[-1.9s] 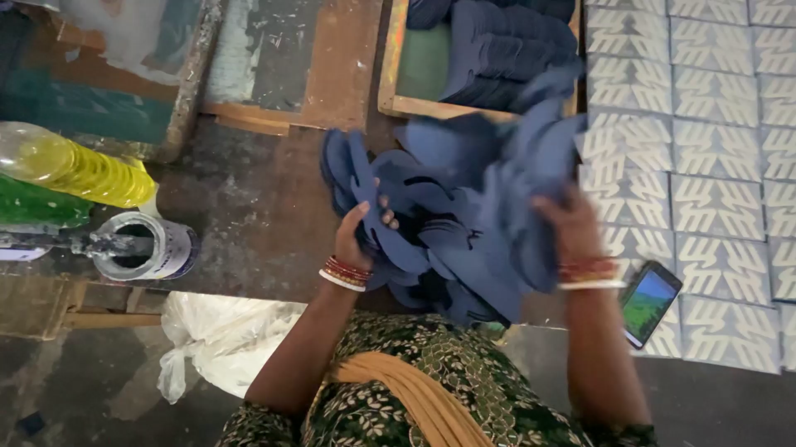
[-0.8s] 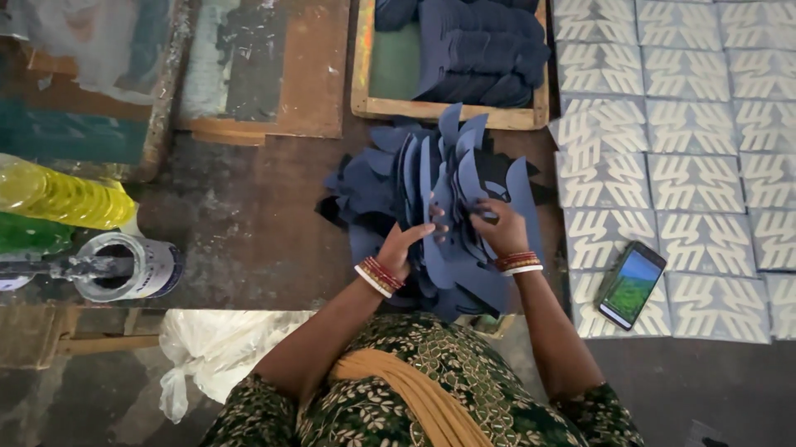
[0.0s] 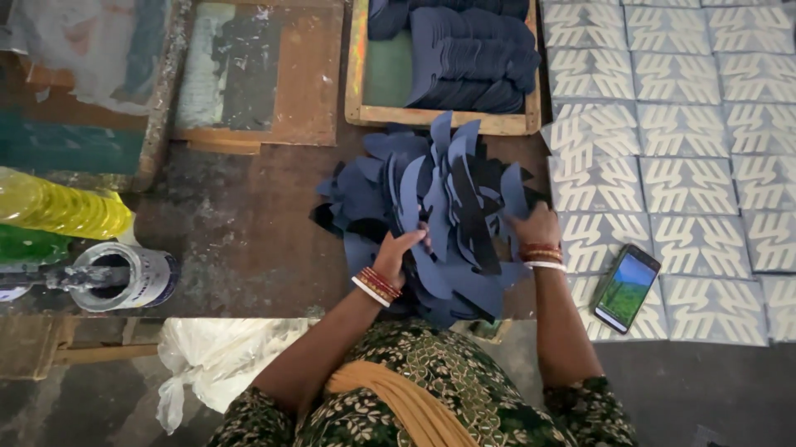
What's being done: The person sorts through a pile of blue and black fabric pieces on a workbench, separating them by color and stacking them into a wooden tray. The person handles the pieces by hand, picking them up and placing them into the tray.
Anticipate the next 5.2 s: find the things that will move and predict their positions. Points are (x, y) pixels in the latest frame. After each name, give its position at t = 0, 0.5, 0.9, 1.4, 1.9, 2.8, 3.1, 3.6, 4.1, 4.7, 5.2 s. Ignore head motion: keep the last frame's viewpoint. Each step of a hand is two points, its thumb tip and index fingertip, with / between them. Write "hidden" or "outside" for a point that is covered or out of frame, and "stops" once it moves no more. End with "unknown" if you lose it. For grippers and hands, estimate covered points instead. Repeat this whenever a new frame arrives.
stack of blue fabric pieces: (412, 221) (419, 219) (419, 223) (427, 217) (415, 225) (420, 222) (420, 229) (421, 224) (413, 228) (426, 226) (410, 227)
left hand: (420, 232)/(423, 214) (425, 231)/(427, 217) (420, 235)/(431, 230) (412, 212)/(439, 212) (421, 226)/(431, 227) (426, 227)/(435, 225) (423, 225)/(433, 235) (423, 222)/(437, 230) (421, 231)/(430, 225) (439, 238)/(442, 222) (419, 229)/(430, 228)
right hand: (508, 215)/(536, 209) (537, 194)/(544, 191) (466, 215)/(482, 197) (481, 220)/(458, 216) (460, 230)/(466, 221) (469, 207)/(463, 198) (484, 202)/(490, 193) (508, 188)/(513, 180) (462, 224)/(475, 212) (505, 210)/(515, 204) (477, 213)/(494, 199)

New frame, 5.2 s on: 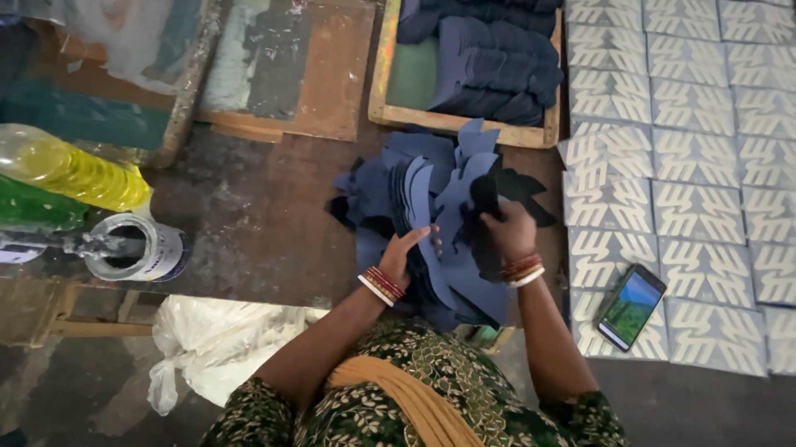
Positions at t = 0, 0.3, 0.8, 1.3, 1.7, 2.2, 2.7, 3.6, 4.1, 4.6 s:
stack of blue fabric pieces: (415, 226) (422, 224) (392, 223) (409, 229) (399, 226) (395, 221) (388, 218) (374, 222) (399, 221) (389, 218)
left hand: (425, 229)/(435, 229) (403, 217)/(424, 215) (404, 228)/(413, 224) (425, 237)/(427, 227) (405, 230)/(418, 227) (400, 221)/(415, 219) (394, 227)/(410, 220) (377, 230)/(391, 219) (392, 225)/(414, 220) (399, 228)/(411, 225)
right hand: (481, 220)/(499, 208) (459, 229)/(440, 221) (457, 250)/(456, 228) (495, 232)/(498, 226) (470, 173)/(478, 167) (524, 135)/(532, 131) (535, 192)/(535, 179) (498, 239)/(507, 223) (453, 220)/(482, 216) (409, 257)/(404, 235)

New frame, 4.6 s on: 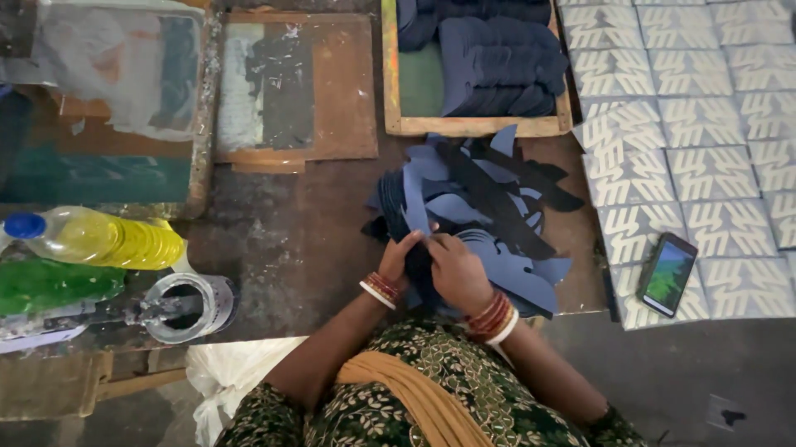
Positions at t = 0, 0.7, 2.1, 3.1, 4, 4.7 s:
stack of blue fabric pieces: (408, 223) (407, 226) (378, 230) (415, 232) (423, 239) (432, 241)
left hand: (419, 232)/(431, 227) (403, 227)/(431, 223) (380, 235)/(396, 221) (427, 244)/(437, 235) (424, 239)/(438, 239) (436, 252)/(451, 244)
right hand: (433, 260)/(425, 239) (482, 165)/(488, 155) (492, 186)/(475, 170) (449, 298)/(452, 264) (530, 274)/(526, 264) (504, 218)/(530, 207)

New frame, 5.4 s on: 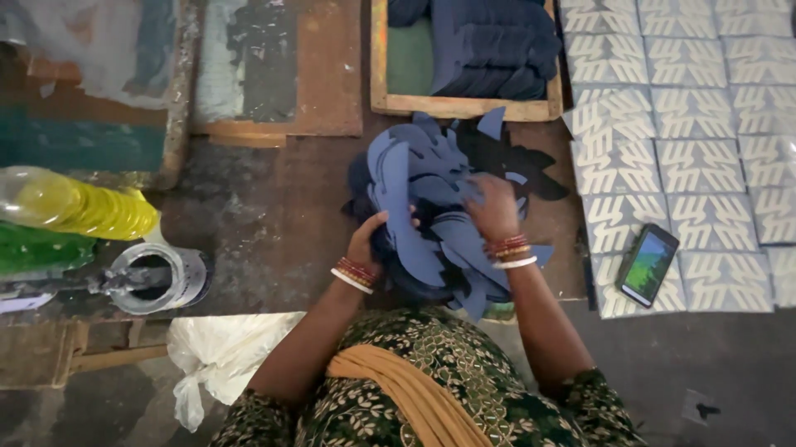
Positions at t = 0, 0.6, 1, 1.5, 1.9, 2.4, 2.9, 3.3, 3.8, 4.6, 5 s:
stack of blue fabric pieces: (394, 217) (348, 202) (354, 200) (337, 206) (328, 202) (395, 224) (357, 217) (343, 221) (321, 210) (295, 228) (312, 243)
left hand: (383, 214)/(407, 207) (346, 203)/(366, 191) (360, 205)/(377, 195) (345, 216)/(358, 199) (336, 207)/(350, 193) (396, 217)/(408, 208) (355, 225)/(383, 206) (347, 231)/(377, 209) (337, 218)/(352, 200) (344, 264)/(298, 202) (308, 283)/(286, 244)
right hand: (466, 198)/(470, 181) (482, 212)/(482, 177) (478, 229)/(475, 221) (453, 177)/(455, 164) (460, 180)/(459, 162) (426, 214)/(413, 214) (467, 231)/(479, 208) (450, 169)/(460, 158) (434, 159)/(441, 140) (359, 219)/(337, 193) (387, 226)/(366, 190)

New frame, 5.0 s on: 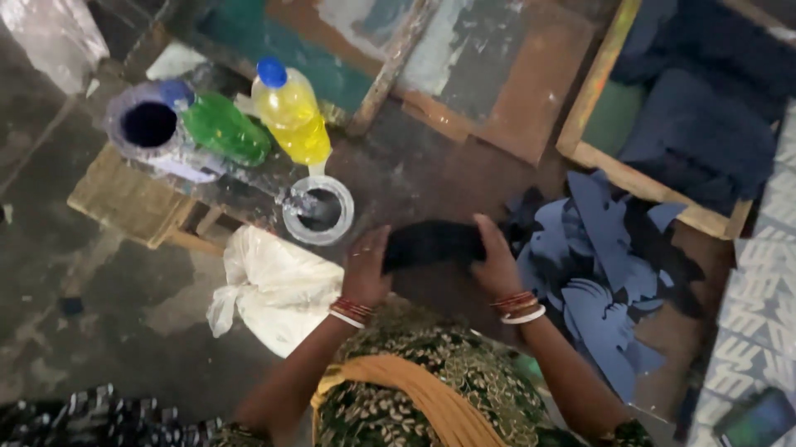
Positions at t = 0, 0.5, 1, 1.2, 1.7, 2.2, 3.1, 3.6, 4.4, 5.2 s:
stack of blue fabric pieces: (433, 245) (447, 245) (441, 264) (442, 228) (464, 191) (652, 96) (634, 135) stops
left hand: (386, 274)/(388, 232) (408, 262)/(406, 209) (403, 286)/(399, 236) (407, 249)/(408, 196) (408, 229)/(407, 192) (403, 266)/(400, 231) (485, 276)/(494, 269) (484, 321)/(492, 318) (487, 305)/(492, 298) (429, 289)/(428, 278)
right hand: (478, 259)/(478, 218) (479, 253)/(484, 218) (478, 270)/(484, 225) (476, 247)/(470, 200) (481, 229)/(499, 197) (633, 121)/(678, 124) (624, 299)/(626, 294) (614, 294)/(636, 276) (570, 302)/(590, 288) (584, 220)/(592, 192)

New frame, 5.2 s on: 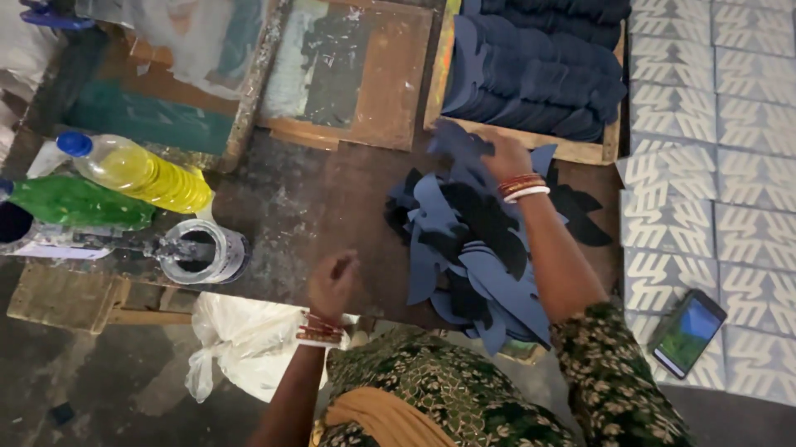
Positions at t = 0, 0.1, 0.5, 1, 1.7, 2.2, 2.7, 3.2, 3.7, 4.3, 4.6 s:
thin stack of blue fabric pieces: hidden hidden (432, 247) (419, 226) (409, 235) (419, 221) (455, 292) (446, 248) (449, 249) (409, 215) (391, 203)
left hand: (354, 264)/(352, 255) (347, 243)/(340, 229) (441, 238)/(450, 255) (428, 246)/(427, 249) (430, 255)/(427, 234) (431, 234)/(432, 221) (488, 286)/(491, 284) (464, 283)/(458, 248) (467, 275)/(458, 251) (420, 223)/(424, 207) (403, 212)/(407, 195)
right hand: (483, 159)/(481, 130) (494, 158)/(476, 123) (470, 232)/(453, 233) (470, 225)/(481, 203) (477, 237)/(482, 237) (500, 300)/(513, 282) (514, 300)/(508, 284) (499, 296)/(517, 286) (511, 279)/(521, 273) (508, 285)/(517, 261) (515, 215)/(526, 194)

